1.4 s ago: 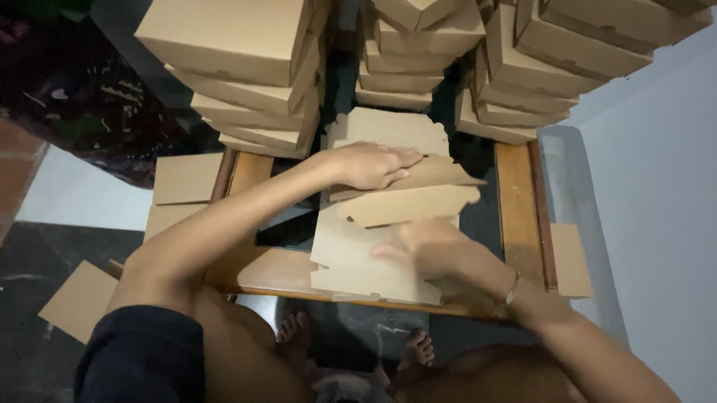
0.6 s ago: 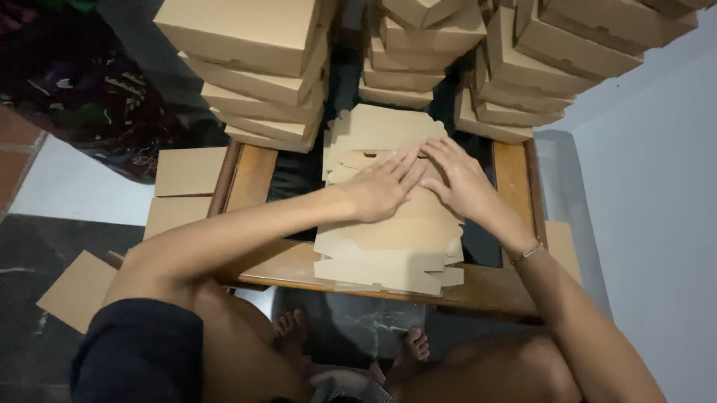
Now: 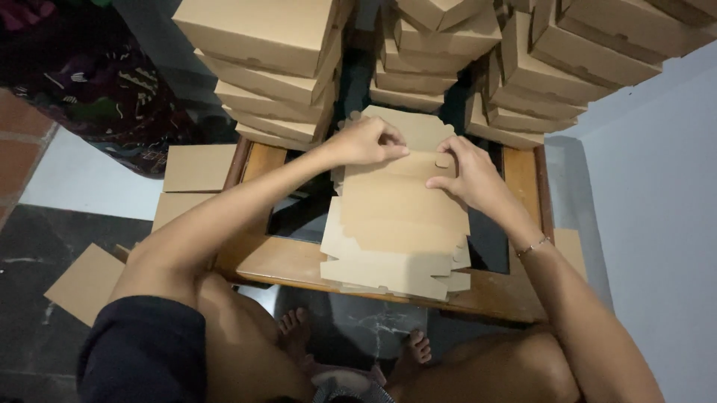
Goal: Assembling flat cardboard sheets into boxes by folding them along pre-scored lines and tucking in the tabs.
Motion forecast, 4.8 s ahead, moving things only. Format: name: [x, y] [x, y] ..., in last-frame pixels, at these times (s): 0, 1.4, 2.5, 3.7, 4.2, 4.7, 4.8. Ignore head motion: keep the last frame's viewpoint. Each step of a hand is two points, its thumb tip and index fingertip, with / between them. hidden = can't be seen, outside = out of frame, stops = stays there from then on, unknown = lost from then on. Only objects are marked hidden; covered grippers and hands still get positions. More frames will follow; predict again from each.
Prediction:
flat die-cut cardboard box blank: [403, 201] [409, 194] [403, 205] [391, 211] stops
left hand: [404, 152]/[402, 149] [410, 149]/[413, 138] [422, 190]/[429, 163] [431, 239]/[441, 188] [429, 242]/[408, 212] [427, 238]/[425, 197] [429, 235]/[430, 192]
right hand: [426, 188]/[438, 156] [445, 157]/[450, 149] [439, 170]/[447, 157] [404, 166]/[411, 163] [363, 162]/[372, 155] [377, 159]/[399, 158] [392, 163]/[412, 163]

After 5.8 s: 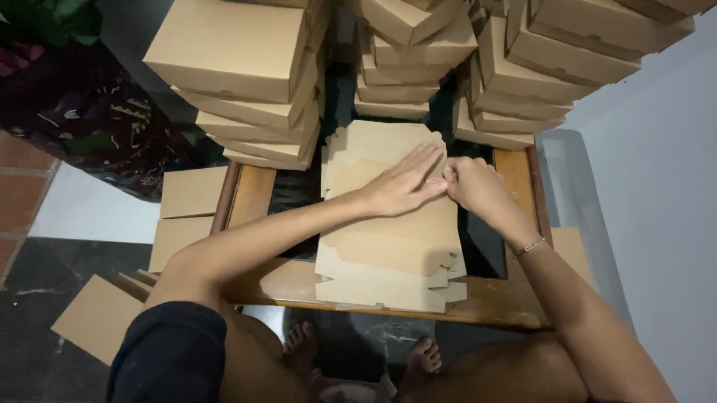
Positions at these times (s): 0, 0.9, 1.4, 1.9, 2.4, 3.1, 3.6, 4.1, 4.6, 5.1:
flat die-cut cardboard box blank: [394, 215] [392, 212] [393, 213] [392, 214] [388, 216] [388, 210] [407, 187] [411, 171] [410, 180] [420, 164]
left hand: [445, 184]/[438, 151] [405, 196]/[407, 156] [377, 234]/[393, 164] [391, 253]/[408, 175] [403, 271]/[424, 181] [406, 215]/[415, 157] [399, 205]/[424, 159] [425, 189]/[418, 148] [420, 202]/[428, 150] [396, 181]/[404, 138]
right hand: [449, 180]/[454, 187] [431, 180]/[455, 188] [432, 181]/[456, 188] [434, 181]/[452, 187] [440, 187]/[453, 187] [450, 206]/[439, 173] [464, 176]/[450, 159] [461, 151]/[467, 144] [399, 195]/[443, 136] [449, 165]/[457, 134]

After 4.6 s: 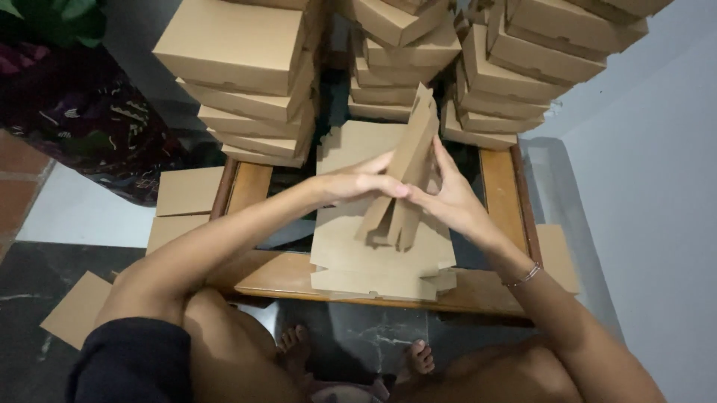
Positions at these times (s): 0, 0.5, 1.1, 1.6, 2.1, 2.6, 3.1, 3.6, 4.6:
flat die-cut cardboard box blank: [403, 174] [413, 160] [420, 168] [431, 183] [419, 185] [410, 201] [415, 200] [412, 191] [405, 187]
left hand: [413, 191]/[420, 147] [391, 174]/[398, 136] [379, 131]/[371, 78] [412, 182]/[399, 87] [412, 263]/[397, 225] [384, 275]/[372, 239] [378, 268]/[375, 262] [383, 264]/[379, 262] [377, 260]/[381, 255]
right hand: [394, 187]/[434, 134] [441, 161]/[448, 134] [479, 164]/[475, 144] [487, 173]/[475, 161] [503, 192]/[478, 174] [452, 262]/[449, 251] [412, 274]/[415, 271] [410, 268]/[409, 264] [413, 261]/[410, 264]

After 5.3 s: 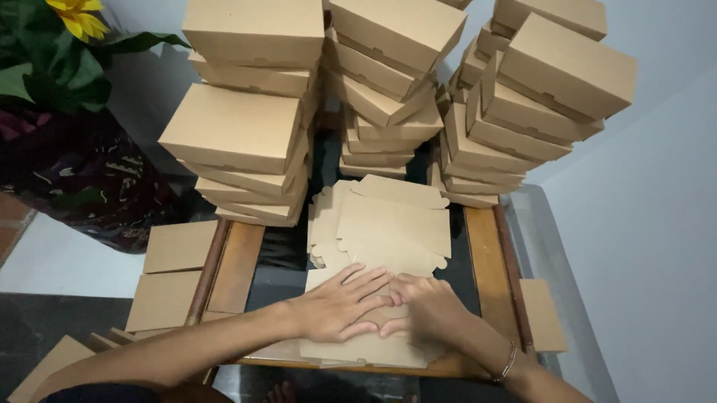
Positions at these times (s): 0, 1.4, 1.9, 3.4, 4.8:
left hand: [374, 325]/[392, 300] [364, 315]/[385, 288] [365, 312]/[384, 289] [367, 304]/[381, 280] [355, 302]/[379, 282]
right hand: [380, 340]/[403, 306] [376, 336]/[387, 288] [359, 331]/[387, 293] [348, 333]/[371, 266] [343, 336]/[368, 272]

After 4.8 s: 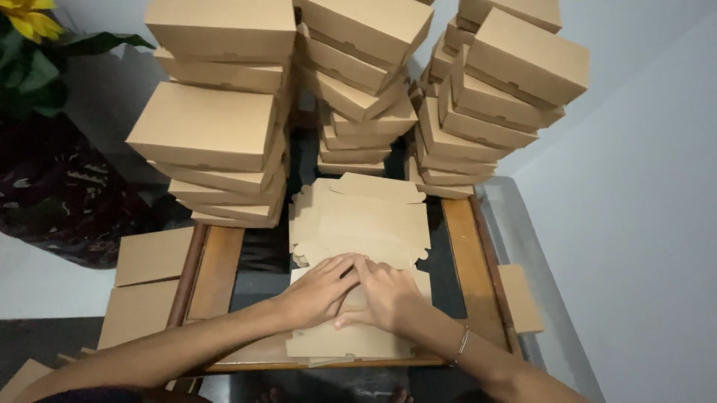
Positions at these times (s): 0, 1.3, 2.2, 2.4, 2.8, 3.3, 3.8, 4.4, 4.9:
flat die-cut cardboard box blank: [371, 249] [373, 257] [384, 253] [385, 253] [395, 244] [404, 251] [408, 268] [398, 273] [393, 267]
left hand: [347, 295]/[369, 274] [363, 323]/[367, 287] [381, 294]/[386, 291] [382, 320]/[387, 281] [348, 273]/[359, 244] [358, 268]/[367, 263] [359, 292]/[363, 283] [364, 326]/[366, 308] [328, 308]/[327, 289]
right hand: [337, 329]/[358, 266] [411, 338]/[418, 286] [396, 304]/[391, 289] [416, 295]/[407, 283] [481, 270]/[470, 265] [484, 242]/[494, 234] [449, 316]/[463, 292] [374, 330]/[376, 299] [386, 321]/[387, 313]

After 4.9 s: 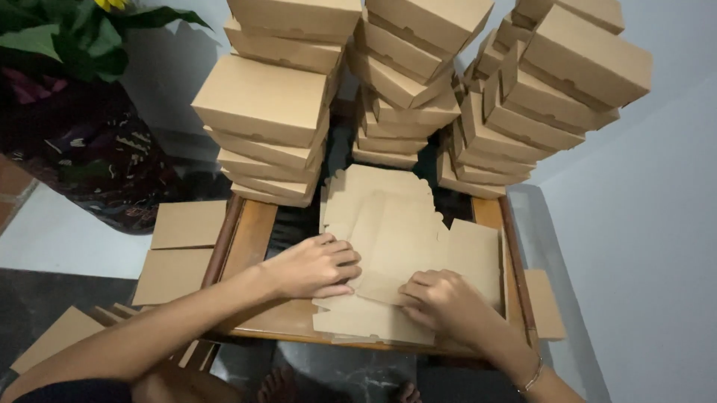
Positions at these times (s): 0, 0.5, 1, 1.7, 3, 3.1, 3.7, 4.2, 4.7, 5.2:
flat die-cut cardboard box blank: [417, 255] [417, 253] [420, 252] [409, 243] [415, 249] [415, 248] [414, 246] stops
left hand: [349, 289]/[350, 271] [350, 268]/[355, 257] [361, 280]/[347, 276] [350, 288]/[343, 287] [347, 275]/[348, 264] [348, 275]/[349, 264] [357, 264]/[361, 241] [359, 254]/[356, 242] [353, 257]/[354, 243] [348, 254]/[363, 240]
right hand: [406, 307]/[408, 299] [408, 305]/[411, 293] [367, 299]/[376, 287] [361, 294]/[360, 284] [358, 282]/[367, 275] [360, 281]/[367, 276] [359, 301]/[347, 281] [359, 296]/[342, 276] [359, 291]/[360, 282] [363, 290]/[360, 282]

